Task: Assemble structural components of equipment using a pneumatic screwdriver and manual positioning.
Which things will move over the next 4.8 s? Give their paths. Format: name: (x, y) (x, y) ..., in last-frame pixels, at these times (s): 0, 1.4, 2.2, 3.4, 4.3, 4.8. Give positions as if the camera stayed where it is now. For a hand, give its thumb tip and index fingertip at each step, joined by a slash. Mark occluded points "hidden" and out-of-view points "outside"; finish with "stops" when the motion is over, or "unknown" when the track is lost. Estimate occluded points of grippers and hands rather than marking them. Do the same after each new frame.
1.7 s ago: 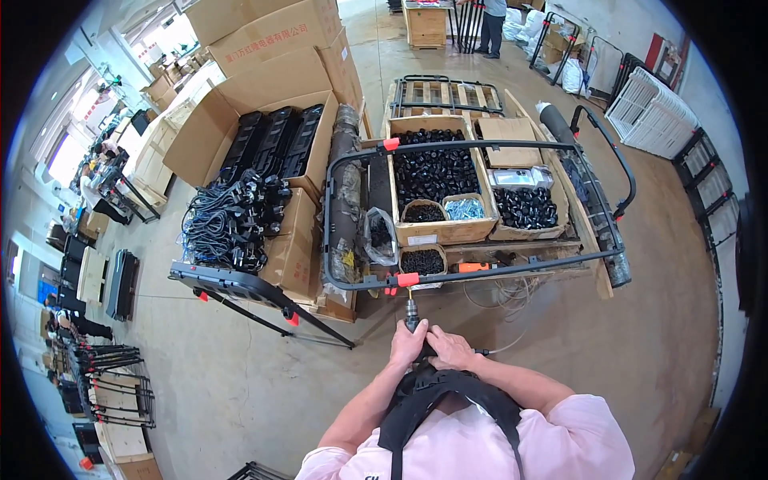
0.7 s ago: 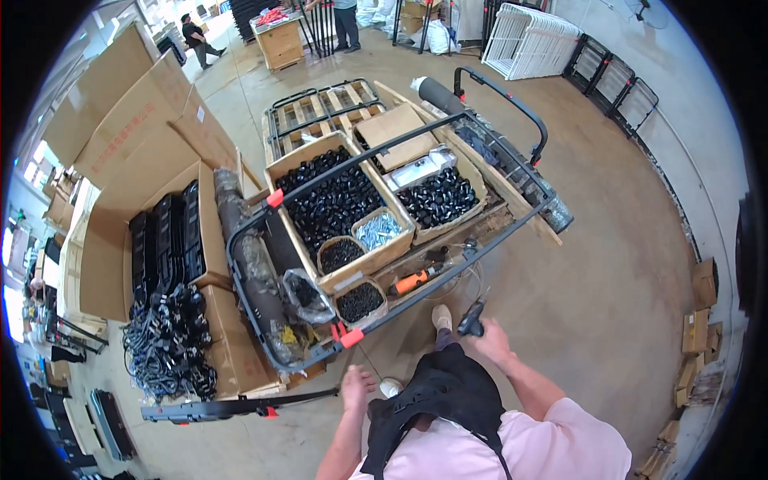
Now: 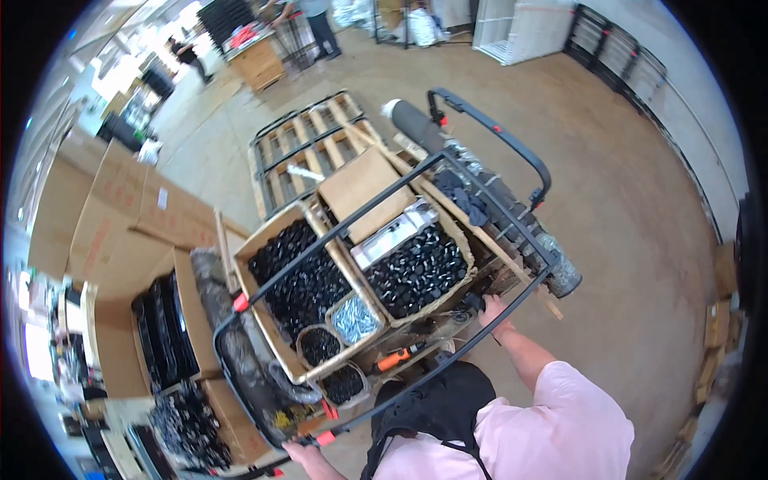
black tubular metal frame with red clips: (384, 288) (375, 306) (398, 308) stops
round black screw-in foot: hidden hidden hidden (415, 242) (433, 153) (438, 150)
left hand: (276, 445)/(284, 440) (286, 444)/(293, 446) (408, 325)/(405, 320) (420, 247)/(417, 238) (435, 153)/(435, 145) (438, 154)/(442, 145)
right hand: (480, 311)/(484, 297) (515, 222)/(520, 214) (411, 259)/(405, 253) (554, 281)/(554, 268) (550, 269)/(555, 275) (553, 279)/(559, 274)

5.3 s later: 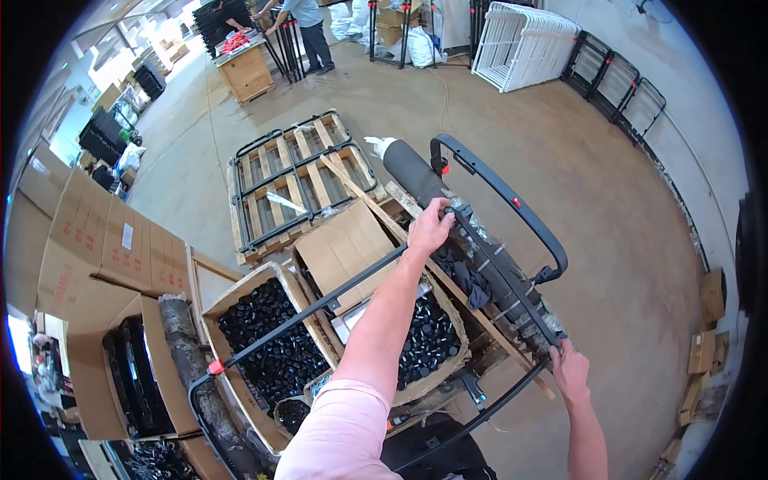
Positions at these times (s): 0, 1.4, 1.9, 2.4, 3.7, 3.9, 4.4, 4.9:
round black screw-in foot: (558, 346) (564, 361) (565, 362) (563, 355) (562, 357) (555, 356) (556, 360) hidden
round black screw-in foot: (444, 212) (458, 214) (458, 214) (452, 212) (466, 211) hidden hidden hidden
left hand: (452, 218)/(451, 205) (461, 213)/(459, 208) (454, 216)/(461, 209) (458, 218)/(462, 211) (471, 216)/(459, 196) (464, 218)/(444, 194) (459, 218)/(435, 187) (379, 346)/(379, 340)
right hand: (554, 352)/(561, 350) (559, 362)/(573, 357) (561, 370)/(571, 361) (569, 365)/(572, 362) (561, 352)/(571, 361) (557, 351)/(568, 362) (556, 352)/(565, 365) (523, 298)/(525, 295)

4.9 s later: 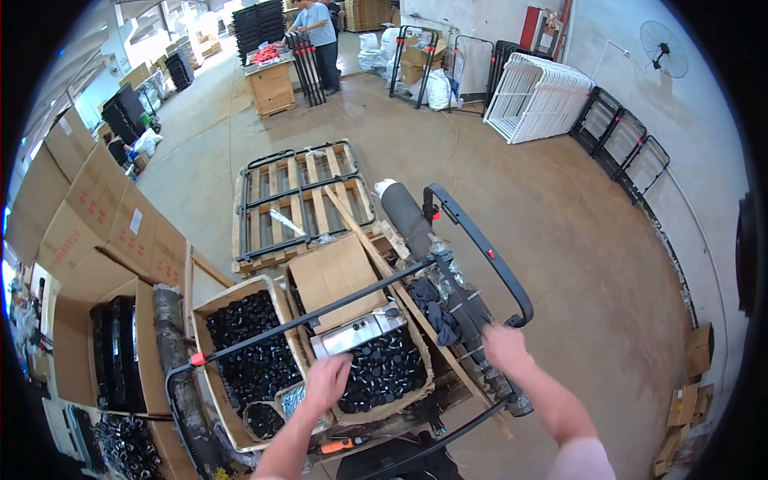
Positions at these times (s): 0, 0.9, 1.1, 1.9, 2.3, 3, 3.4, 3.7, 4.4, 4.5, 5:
black power cord with colored wire ends: hidden hidden hidden hidden outside (127, 473) hidden outside (288, 468) outside outside
left hand: (349, 365)/(349, 360) (322, 479)/outside (323, 475)/(324, 479) outside outside (114, 468)/(123, 467) unknown
right hand: (490, 340)/(491, 338) (434, 255)/(436, 254) (434, 255)/(436, 248) (427, 248)/(437, 247) (413, 350)/(426, 334) (364, 434)/(377, 418) (316, 445)/(331, 437) (181, 471)/(176, 458) (296, 360)/(288, 377) (262, 421)/(265, 436) outside

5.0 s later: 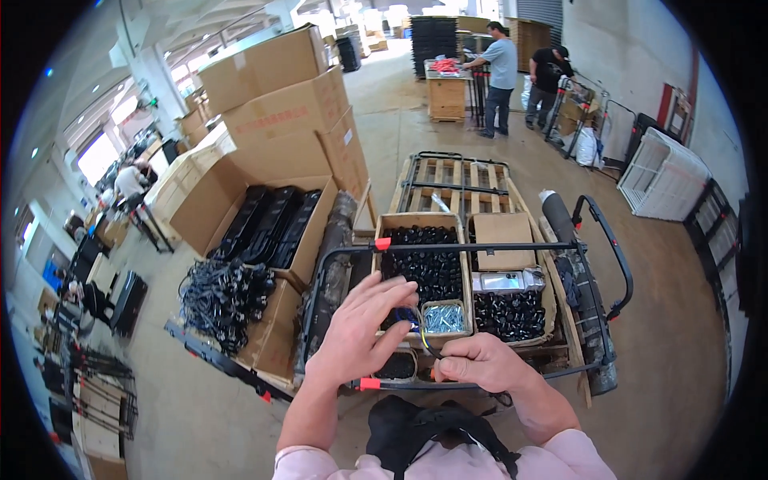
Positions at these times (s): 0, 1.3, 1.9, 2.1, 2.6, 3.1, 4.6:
black power cord with colored wire ends: (437, 356) (367, 417) (342, 414) (345, 414) (335, 431) (346, 423) (341, 414)
left hand: (400, 325)/(410, 297) (334, 387)/(347, 389) (316, 389)/(326, 387) (320, 392)/(331, 389) (316, 408)/(321, 402) (332, 394)/(340, 395) (338, 426)/(343, 422)
right hand: (442, 363)/(441, 379) (375, 424)/(379, 419) (347, 421)/(350, 415) (349, 421)/(352, 416) (339, 436)/(349, 447) (348, 421)/(349, 431) (337, 396)/(332, 400)

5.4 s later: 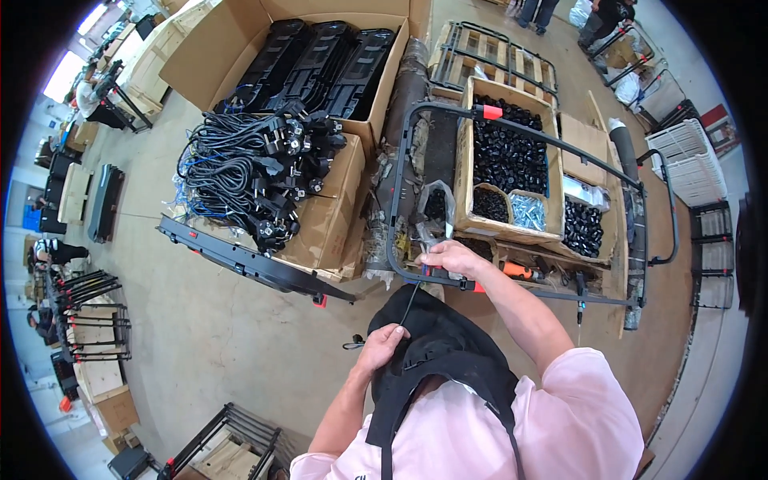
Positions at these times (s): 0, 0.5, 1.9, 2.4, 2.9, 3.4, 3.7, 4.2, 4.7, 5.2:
black power cord with colored wire ends: (407, 307) (403, 298) (415, 288) (416, 267) (420, 263) (413, 261) (414, 260) (419, 274) (423, 277) (425, 266)
left hand: (400, 328)/(406, 334) (400, 323)/(406, 323) (415, 304)/(420, 305) (417, 284)/(424, 285) (414, 282)/(418, 286) (413, 282)/(417, 286) (413, 281)/(417, 286) (417, 284)/(421, 288) (421, 284)/(425, 288) (424, 278)/(428, 280)
right hand: (420, 259)/(421, 267) (435, 225)/(429, 235) (425, 200)/(418, 208) (431, 206)/(432, 201) (411, 224)/(417, 236) (403, 220)/(408, 230) (407, 223)/(408, 228) (429, 223)/(430, 222) (433, 210)/(433, 209) (439, 208)/(439, 206)

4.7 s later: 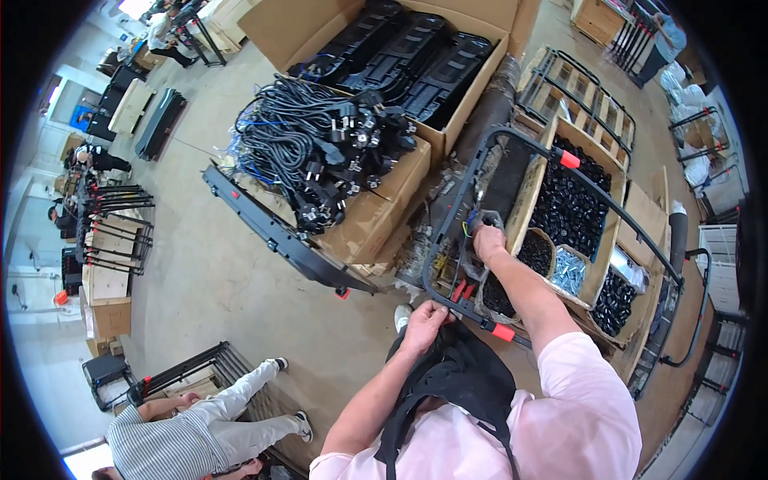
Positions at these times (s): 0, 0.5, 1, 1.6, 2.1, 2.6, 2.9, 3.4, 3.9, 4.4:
black power cord with colored wire ends: (449, 300) (455, 290) (462, 294) (453, 312) (451, 317) (446, 318) (446, 317) (437, 314) stops
small black cord clip: hidden hidden (486, 267) (471, 330) (463, 314) (452, 306) (451, 308) (444, 309) (435, 311) (432, 313)
left hand: (445, 306)/(447, 311) (450, 302)/(452, 305) (457, 295)/(461, 301) (455, 297)/(458, 302) (452, 302)/(453, 307) (449, 304)/(448, 306) (446, 311)/(447, 313) (437, 317)/(441, 311) (435, 315)/(439, 314) (432, 316)/(435, 316)
right hand: (481, 235)/(480, 234) (487, 236)/(488, 234) (490, 275)/(488, 267) (469, 336)/(471, 332) (468, 309)/(464, 305) (456, 302)/(451, 301) (454, 317)/(452, 308) (443, 314)/(439, 307) (444, 315)/(446, 306) (440, 319)/(436, 312)

